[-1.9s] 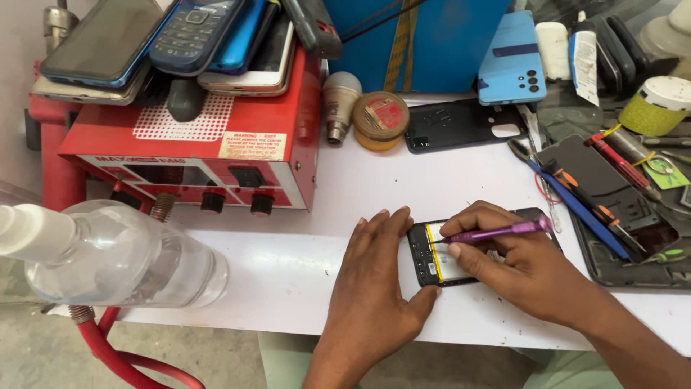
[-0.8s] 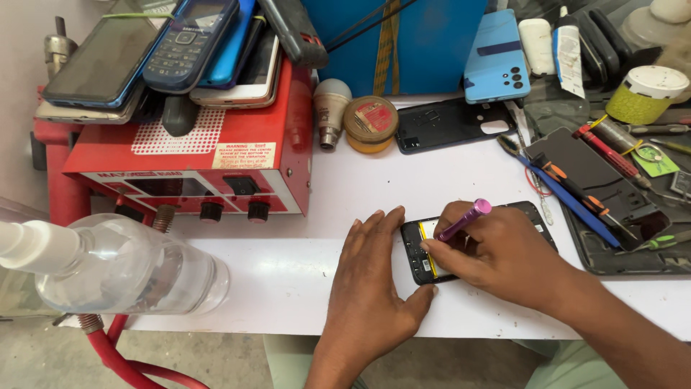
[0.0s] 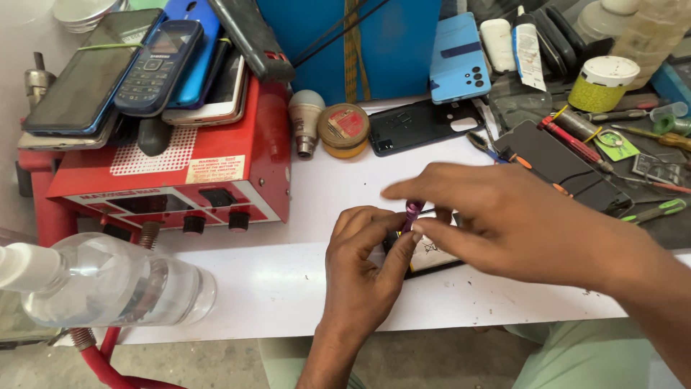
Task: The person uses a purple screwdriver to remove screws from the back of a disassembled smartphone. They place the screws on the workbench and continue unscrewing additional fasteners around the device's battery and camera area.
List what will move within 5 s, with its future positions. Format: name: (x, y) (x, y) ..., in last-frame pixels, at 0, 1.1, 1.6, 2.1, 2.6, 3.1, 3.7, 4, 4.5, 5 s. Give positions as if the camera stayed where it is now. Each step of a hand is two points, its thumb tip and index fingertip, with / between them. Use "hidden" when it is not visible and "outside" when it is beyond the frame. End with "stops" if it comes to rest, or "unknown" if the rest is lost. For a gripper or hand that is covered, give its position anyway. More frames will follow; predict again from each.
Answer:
purple screwdriver: (410, 217) (414, 208) (410, 203) (408, 204) (408, 203) (436, 99) (379, 115) (392, 103) (409, 227) (410, 248)
left hand: (412, 236)/(407, 223) (414, 276)/(379, 209) (414, 273)/(379, 208) (410, 261)/(383, 204) (397, 260)/(380, 221) (409, 269)/(389, 220) (400, 264)/(372, 205) (394, 266)/(364, 194) (382, 266)/(355, 190) (380, 270)/(354, 195)
right hand: (422, 231)/(399, 199) (393, 225)/(414, 213) (404, 228)/(407, 220) (393, 224)/(398, 209) (387, 220)/(397, 212) (424, 119)/(428, 120) (385, 133)/(387, 128) (389, 116)/(398, 115) (403, 246)/(396, 231) (411, 263)/(399, 250)

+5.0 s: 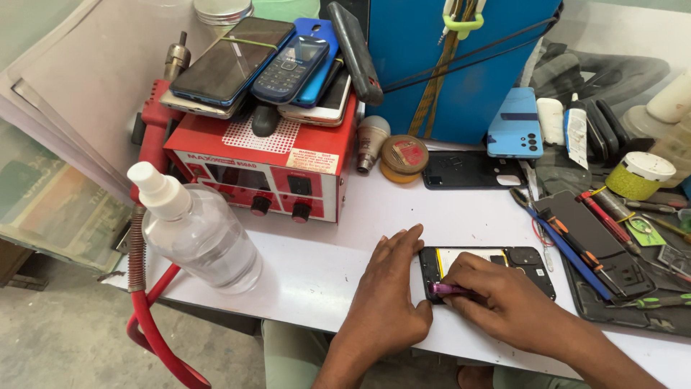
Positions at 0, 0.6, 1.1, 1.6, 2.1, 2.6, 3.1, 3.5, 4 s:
purple screwdriver: (453, 290) (465, 294) (460, 314) (457, 321) (459, 321) (462, 320) (456, 324) (502, 266) (498, 275)
right hand: (453, 304)/(442, 289) (468, 307)/(454, 293) (469, 321)/(453, 299) (467, 325)/(451, 301) (469, 326)/(451, 301) (469, 327)/(449, 299) (465, 329)/(447, 299) (496, 282)/(475, 279) (498, 275)/(481, 274)

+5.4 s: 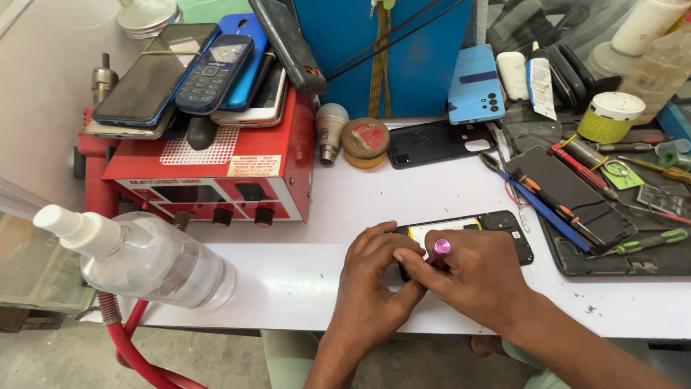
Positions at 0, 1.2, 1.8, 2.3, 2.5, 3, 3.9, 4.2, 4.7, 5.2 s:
purple screwdriver: (437, 255) (422, 246) (424, 259) hidden hidden hidden hidden hidden hidden hidden
left hand: (425, 279)/(418, 257) (426, 284)/(424, 258) (408, 291)/(401, 224) (397, 282)/(382, 221) (393, 282)/(374, 219) (392, 283)/(372, 223) (387, 282)/(369, 223) (379, 292)/(365, 225) (379, 287)/(363, 227) (382, 294)/(362, 231)
right hand: (404, 256)/(436, 269) (405, 263)/(436, 259) (423, 262)/(429, 244) (438, 275)/(437, 264) (424, 308)/(436, 270) (418, 322)/(419, 271) (432, 280)/(430, 279) (414, 288)/(406, 271) (399, 324)/(409, 285) (412, 334)/(423, 293)

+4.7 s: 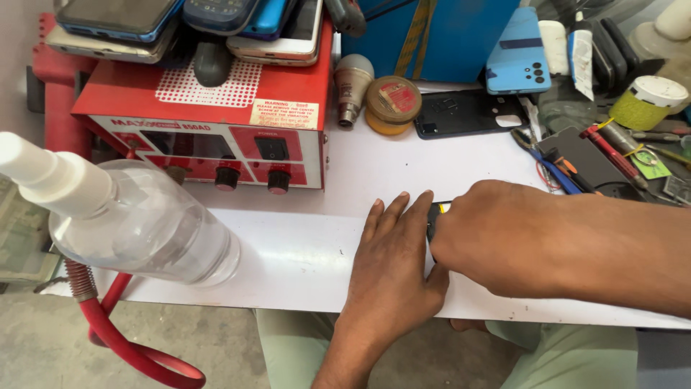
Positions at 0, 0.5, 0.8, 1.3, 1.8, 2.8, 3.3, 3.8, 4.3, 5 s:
purple screwdriver: hidden hidden hidden hidden hidden (506, 204) (550, 95) (466, 109) (455, 112) (556, 193)
left hand: (439, 264)/(424, 195) (443, 272)/(425, 200) (436, 263)/(416, 192) (429, 279)/(413, 205) (438, 284)/(414, 205) (449, 274)/(427, 200) (468, 269)/(443, 195) (475, 272)/(451, 196) (467, 276)/(448, 200) (470, 277)/(452, 200)
right hand: (468, 307)/(480, 264) (486, 318)/(499, 274) (509, 271)/(505, 258) (501, 259)/(505, 257) (450, 335)/(479, 276) (521, 214)/(500, 193) (533, 105)/(523, 100) (466, 127)/(464, 119) (459, 127)/(463, 125) (518, 212)/(508, 206)

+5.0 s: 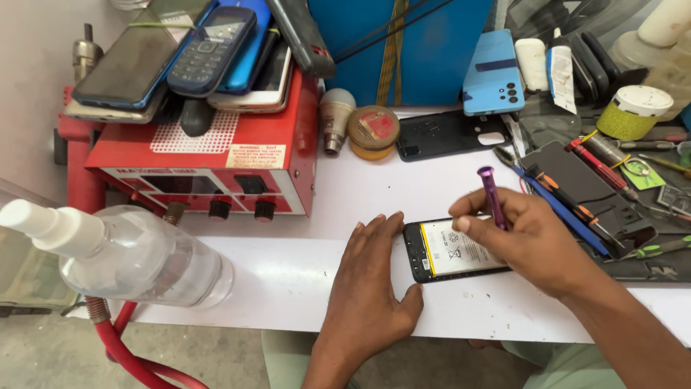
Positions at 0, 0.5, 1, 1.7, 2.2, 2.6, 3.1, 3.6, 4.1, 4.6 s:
purple screwdriver: (494, 205) (475, 257) (579, 246) (474, 273) (428, 274) (428, 275) (441, 278) (430, 296) (429, 299) (547, 245)
left hand: (413, 287)/(395, 217) (417, 287)/(393, 219) (430, 288)/(399, 219) (409, 296)/(393, 218) (399, 296)/(386, 216) (397, 297)/(385, 216) (398, 292)/(384, 213) (401, 298)/(388, 213) (400, 296)/(389, 214) (410, 283)/(387, 215)
right hand: (460, 225)/(455, 219) (461, 269)/(456, 256) (556, 258)/(560, 229) (459, 288)/(455, 256) (429, 284)/(417, 253) (430, 285)/(415, 258) (440, 288)/(423, 262) (436, 301)/(420, 273) (439, 302)/(422, 276) (539, 231)/(496, 235)

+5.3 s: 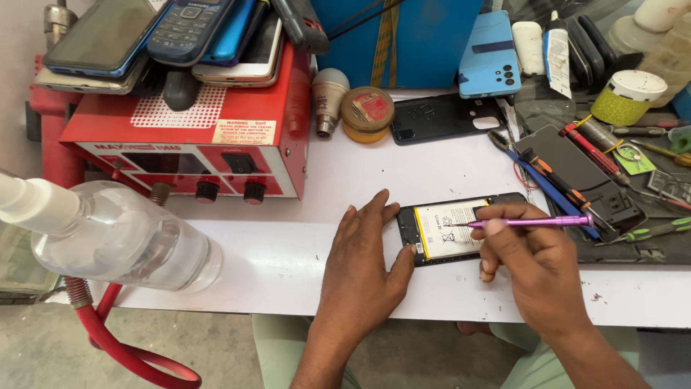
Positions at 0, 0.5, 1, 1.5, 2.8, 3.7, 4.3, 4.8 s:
purple screwdriver: (518, 223) (474, 236) (456, 231) (448, 233) (427, 248) hidden hidden hidden
left hand: (409, 251)/(382, 194) (404, 247)/(382, 194) (402, 253)/(382, 195) (401, 254)/(382, 194) (417, 271)/(413, 240) (406, 266)/(385, 205) (384, 268)/(362, 200) (387, 265)/(365, 203)
right hand: (499, 224)/(479, 221) (444, 256)/(438, 240) (430, 257)/(427, 239) (424, 261)/(423, 245) (439, 235)/(436, 220) (436, 253)/(438, 242) (421, 242)/(415, 234) (430, 256)/(420, 246)

